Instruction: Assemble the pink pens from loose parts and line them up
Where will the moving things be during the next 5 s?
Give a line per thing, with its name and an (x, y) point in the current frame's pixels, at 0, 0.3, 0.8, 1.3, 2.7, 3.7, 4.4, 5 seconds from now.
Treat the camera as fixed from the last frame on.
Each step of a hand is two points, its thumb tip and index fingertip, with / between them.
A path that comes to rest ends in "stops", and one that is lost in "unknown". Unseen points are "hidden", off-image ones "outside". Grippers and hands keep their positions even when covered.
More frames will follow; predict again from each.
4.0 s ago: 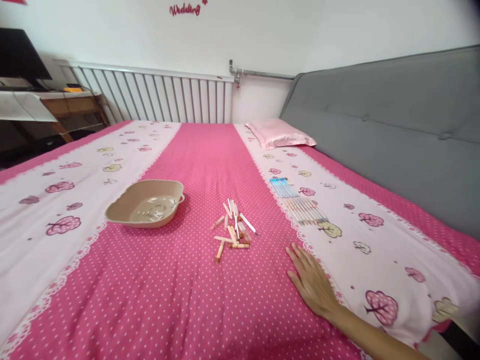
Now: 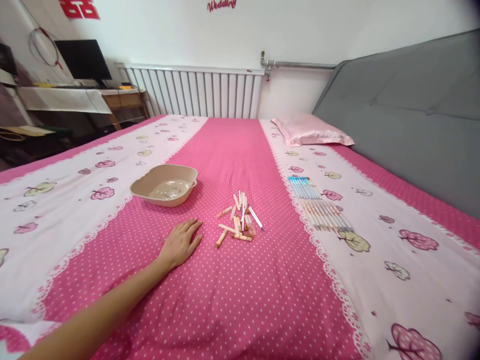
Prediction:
pink pen lower barrel: (224, 212) (224, 212) (224, 212) (224, 212) (226, 210) hidden hidden (232, 205)
white pen refill: (255, 217) (255, 217) (255, 217) (255, 217) (257, 215) (257, 216) (258, 209) (264, 190)
left hand: (201, 236)/(201, 223) (202, 235)/(202, 223) (201, 235)/(201, 223) (200, 219)/(200, 220) (231, 209)/(231, 208) (231, 227)/(244, 231) (241, 223)/(243, 225) (240, 204)/(239, 198)

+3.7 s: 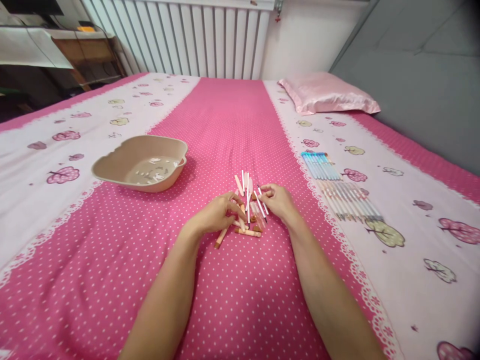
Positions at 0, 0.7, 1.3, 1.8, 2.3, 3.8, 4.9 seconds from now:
pink pen lower barrel: hidden hidden (232, 190) (238, 190) (239, 190) (228, 187) (216, 194)
white pen refill: (263, 201) (265, 194) (279, 171) (276, 171) (273, 173) (233, 174) (219, 176)
left hand: (231, 219)/(248, 223) (243, 214)/(245, 214) (244, 190)/(242, 181) (241, 193)/(244, 189) (240, 194)/(244, 189) (235, 186)/(236, 180) (219, 187)/(224, 182)
right hand: (259, 196)/(259, 190) (264, 189)/(260, 185) (279, 169)/(266, 170) (272, 172)/(289, 151) (270, 173)/(295, 150) (273, 175)/(272, 168) (247, 217)/(237, 217)

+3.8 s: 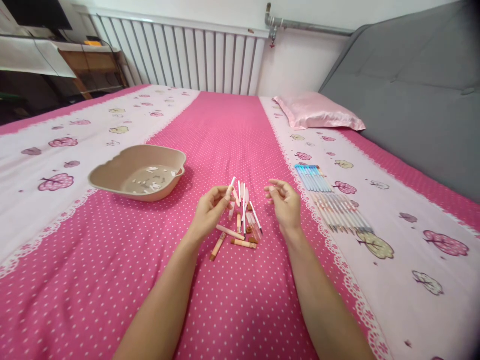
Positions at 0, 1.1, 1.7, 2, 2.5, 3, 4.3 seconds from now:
pink pen lower barrel: (226, 198) (214, 205) (221, 200) (227, 201) (238, 205) (241, 205) (242, 206)
white pen refill: (231, 186) (218, 187) (227, 189) (234, 194) (245, 198) (248, 199) hidden
peach-pink pen upper barrel with brown end: (239, 223) (239, 225) (247, 195) (255, 191) (262, 188) (262, 188) (256, 191)
left hand: (233, 197)/(234, 192) (217, 198)/(222, 193) (225, 200)/(229, 199) (231, 203)/(235, 203) (242, 209)/(246, 206) (245, 210)/(247, 209) (247, 211)/(249, 210)
right hand: (270, 187)/(268, 181) (244, 228)/(234, 228) (247, 197)/(239, 193) (253, 194)/(254, 191) (261, 189)/(260, 185) (265, 185)/(261, 188) (257, 189)/(252, 185)

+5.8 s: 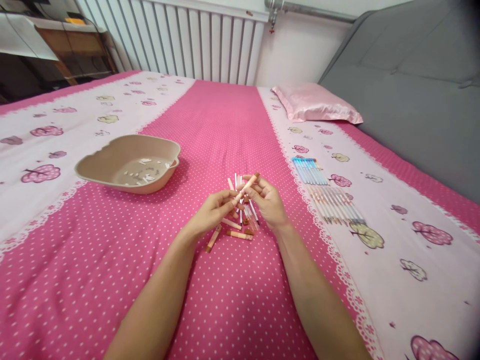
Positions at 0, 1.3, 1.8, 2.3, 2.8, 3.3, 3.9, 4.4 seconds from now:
pink pen lower barrel: (237, 199) (236, 207) stops

